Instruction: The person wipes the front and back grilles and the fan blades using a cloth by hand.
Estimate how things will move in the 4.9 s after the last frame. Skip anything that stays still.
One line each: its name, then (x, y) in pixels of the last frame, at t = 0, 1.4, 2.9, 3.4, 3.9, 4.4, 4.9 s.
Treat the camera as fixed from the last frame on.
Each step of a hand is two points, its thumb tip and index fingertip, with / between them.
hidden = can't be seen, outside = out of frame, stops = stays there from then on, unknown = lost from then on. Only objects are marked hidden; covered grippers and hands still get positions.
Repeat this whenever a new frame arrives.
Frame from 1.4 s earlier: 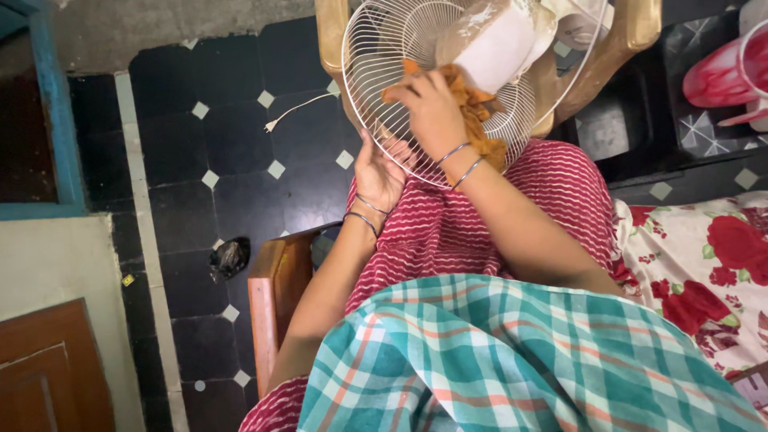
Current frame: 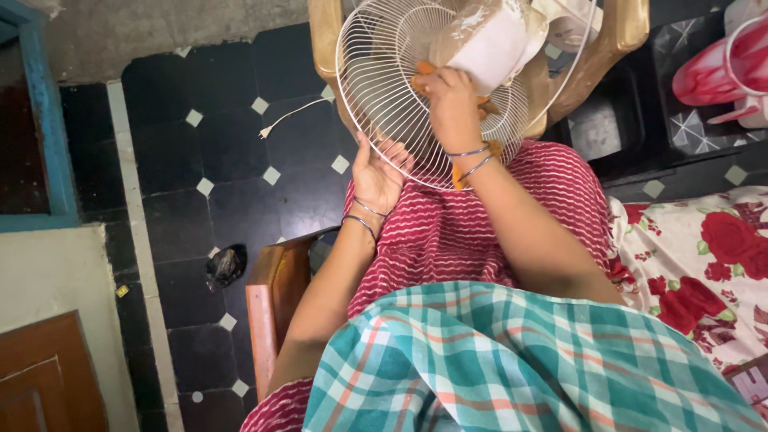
orange cloth: (473, 114) (462, 131) (467, 128) (443, 110) (462, 121) (451, 134) (456, 136)
left hand: (355, 134)/(385, 149) (359, 134)/(393, 137) (359, 136)/(388, 147) (320, 106)/(350, 114) (329, 85)/(338, 91) (329, 71)/(331, 82) (332, 72)/(329, 84)
right hand: (431, 88)/(419, 80) (388, 132)/(374, 113) (397, 128)/(386, 113) (443, 110)/(431, 102) (407, 87)/(405, 70) (397, 128)/(378, 109) (388, 105)/(372, 93)

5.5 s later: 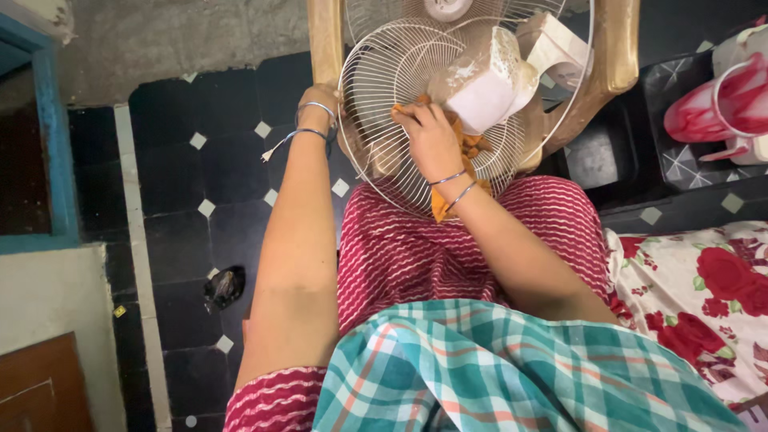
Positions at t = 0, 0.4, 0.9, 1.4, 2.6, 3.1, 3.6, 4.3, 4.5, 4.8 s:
orange cloth: (463, 151) (467, 154) (434, 141) (460, 147) (467, 152) (452, 173) (447, 178) (436, 182) (454, 162) (482, 62)
white fan with wire grille and motor: (434, 110) (435, 104) (436, 103) (434, 109) (434, 109) (428, 114) (410, 118) (454, 70) (431, 62) (408, 53)
left hand: (339, 90)/(341, 101) (341, 90)/(342, 98) (343, 89)/(339, 91) (341, 91)/(340, 94) (337, 88)/(339, 97) (328, 94)/(329, 99) (312, 71)/(319, 89) outside/(386, 11) outside/(352, 6) outside
right hand: (413, 128)/(394, 111) (416, 111)/(410, 99) (351, 128)/(348, 119) (402, 117)/(388, 105) (415, 126)/(403, 108) (464, 164)/(455, 153) (481, 159)/(485, 150) (462, 149)/(465, 137) (494, 127)/(497, 115) (527, 23)/(527, 1)

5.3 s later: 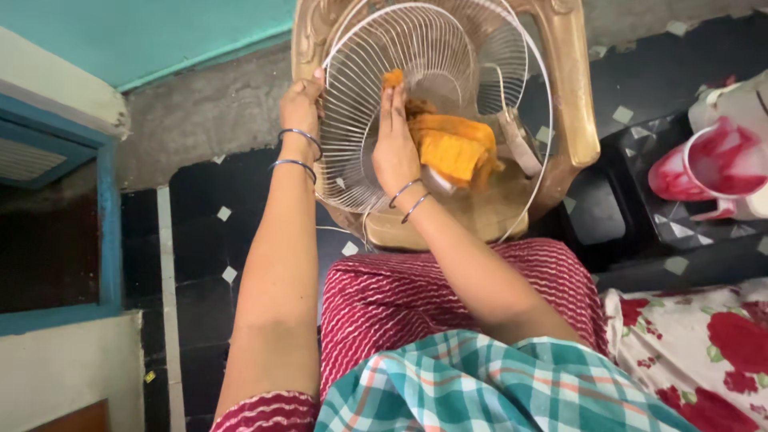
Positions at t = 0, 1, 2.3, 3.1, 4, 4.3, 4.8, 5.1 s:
orange cloth: (449, 144) (452, 154) (450, 174) (452, 160) (453, 162) (456, 167) (455, 160) (444, 153)
white fan with wire grille and motor: (398, 103) (401, 112) (433, 137) (431, 141) (438, 152) (445, 161) (434, 146) (432, 125)
golden-brown plastic armchair: (446, 174) (446, 174) (446, 174) (446, 174) (446, 174) (446, 174) (446, 174) (456, 207)
left hand: (321, 72)/(324, 96) (331, 78)/(321, 92) (411, 162)/(342, 99) (398, 149)/(383, 82) unknown
right hand: (390, 136)/(392, 90) (390, 159)/(389, 142) (601, 292)/(598, 288) (453, 192)/(443, 153) (470, 216)/(452, 160) (474, 218)/(457, 161) (467, 213)/(456, 158) (467, 210)/(448, 149)

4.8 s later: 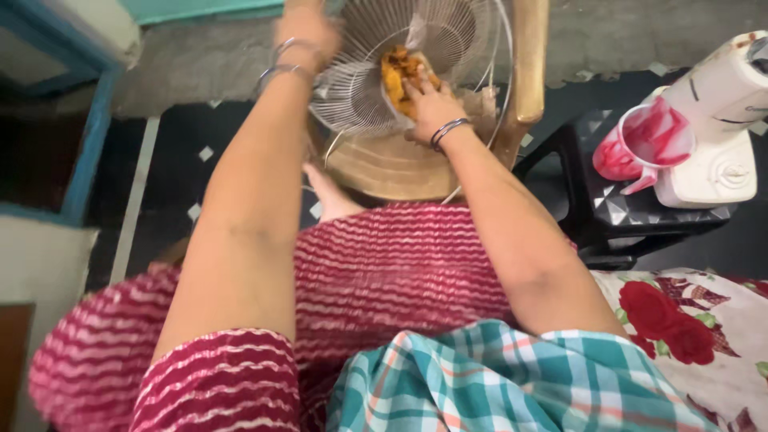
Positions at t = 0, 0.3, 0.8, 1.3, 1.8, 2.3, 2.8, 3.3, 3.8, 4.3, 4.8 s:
orange cloth: (402, 79) (391, 67) (384, 63) (392, 64) (369, 69) (375, 51) (397, 32) outside outside outside (384, 6)
white fan with wire grille and motor: (384, 62) (383, 37) (372, 44) (377, 45) (359, 37) (362, 22) (368, 19) (362, 16) (361, 12) (367, 16) (367, 17)
golden-brown plastic armchair: (402, 142) (402, 139) (392, 144) (398, 140) (382, 129) stops
left hand: (332, 29)/(317, 3) (291, 98)/(274, 75) (302, 123)/(261, 97) (312, 137)/(271, 108) (278, 9)/outside outside outside outside outside outside outside
right hand: (409, 137)/(404, 80) (406, 129)/(396, 67) (405, 121)/(391, 66) (418, 119)/(396, 64) (389, 116)/(370, 70) (389, 65)/(385, 51) (346, 45)/(358, 8) outside outside (374, 0)/outside (387, 22)/(388, 13)

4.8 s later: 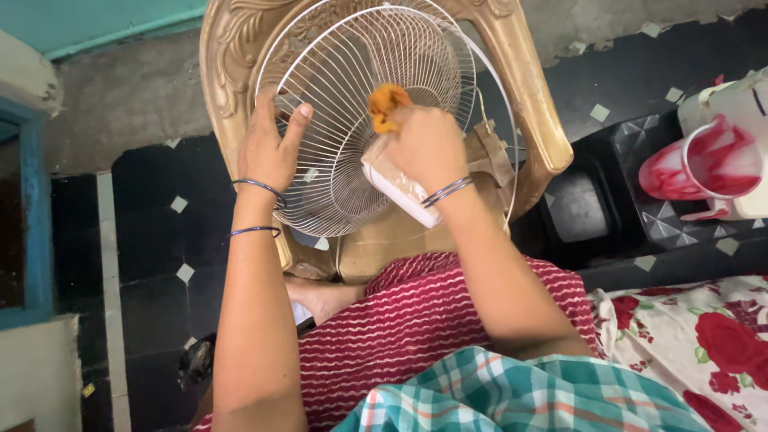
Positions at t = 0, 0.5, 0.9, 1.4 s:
orange cloth: (389, 108) (386, 61) (392, 125) (382, 92)
right hand: (395, 128)/(393, 111) (387, 101)/(377, 75) (397, 123)/(393, 118) (370, 114)/(368, 100)

